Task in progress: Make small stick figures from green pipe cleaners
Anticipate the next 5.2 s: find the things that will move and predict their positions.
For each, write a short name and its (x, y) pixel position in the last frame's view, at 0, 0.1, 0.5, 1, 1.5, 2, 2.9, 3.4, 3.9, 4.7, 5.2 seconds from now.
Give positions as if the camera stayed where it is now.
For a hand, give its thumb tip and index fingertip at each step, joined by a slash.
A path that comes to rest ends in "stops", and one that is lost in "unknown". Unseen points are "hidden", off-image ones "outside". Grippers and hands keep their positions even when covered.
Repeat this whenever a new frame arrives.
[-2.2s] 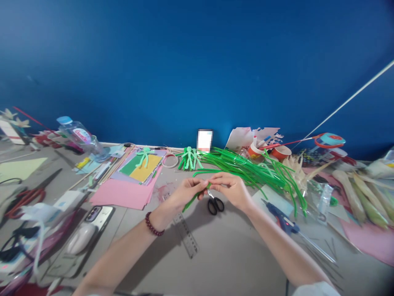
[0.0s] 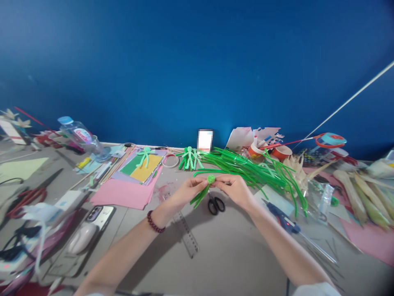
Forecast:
green pipe cleaner bundle with coiled head: (203, 192) (201, 192) (200, 178) (184, 188) (203, 177) (194, 185) (206, 182) (208, 181) (201, 193) stops
left hand: (210, 181)/(212, 188) (209, 181)/(211, 189) (195, 179)/(197, 180) (209, 193)/(212, 189) (198, 179)/(200, 179) (202, 173)/(202, 177) (210, 185)/(210, 186) (210, 182)/(209, 187) (209, 185)/(207, 195) (210, 178)/(212, 190) (211, 182)/(212, 187)
right hand: (213, 182)/(212, 187) (216, 180)/(213, 184) (241, 165)/(238, 176) (198, 213)/(187, 205) (233, 208)/(227, 215) (243, 187)/(245, 191) (215, 182)/(210, 179) (214, 182)/(210, 177) (216, 184)/(210, 178) (211, 187)/(208, 176) (216, 180)/(209, 175)

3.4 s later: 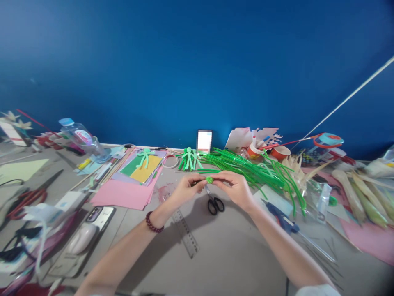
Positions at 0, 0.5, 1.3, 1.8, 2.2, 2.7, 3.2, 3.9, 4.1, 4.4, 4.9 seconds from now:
green pipe cleaner bundle with coiled head: (207, 181) (201, 193) (202, 196) (202, 195) (200, 194) (207, 183) (202, 184) (203, 183) (203, 184) (204, 185) (199, 179)

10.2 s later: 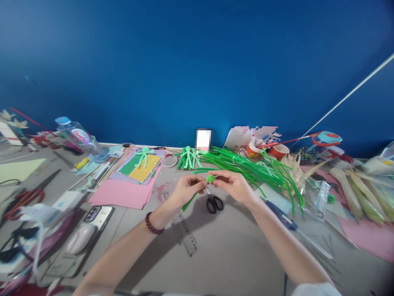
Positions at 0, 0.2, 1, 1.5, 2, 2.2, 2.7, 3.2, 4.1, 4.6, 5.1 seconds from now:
green pipe cleaner bundle with coiled head: (199, 191) (199, 191) (201, 182) (200, 183) (202, 181) (204, 180) (210, 179) (212, 179) (209, 182) (209, 181) (212, 180)

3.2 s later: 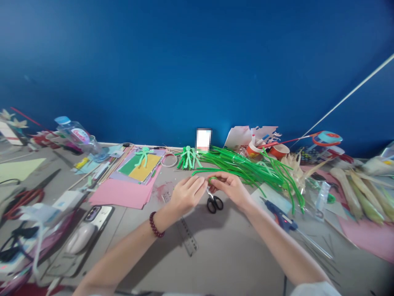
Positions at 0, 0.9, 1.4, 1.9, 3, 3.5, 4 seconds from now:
green pipe cleaner bundle with coiled head: (212, 179) (209, 182) (210, 181) (212, 179) (206, 184) (204, 185) (216, 182)
right hand: (211, 180)/(207, 179) (212, 183)/(204, 177) (212, 184)/(207, 177) (210, 182)/(210, 178) (213, 186)/(205, 187) (211, 186)/(205, 187) (213, 184)/(210, 184)

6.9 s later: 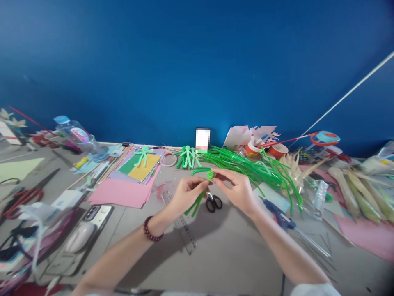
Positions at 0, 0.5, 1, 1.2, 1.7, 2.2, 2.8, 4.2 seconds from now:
green pipe cleaner bundle with coiled head: (202, 194) (204, 196) (205, 194) (207, 194) (211, 198) (208, 199) (208, 197) (205, 191)
left hand: (210, 182)/(210, 188) (213, 184)/(212, 189) (206, 180)/(206, 179) (205, 180)/(208, 172) stops

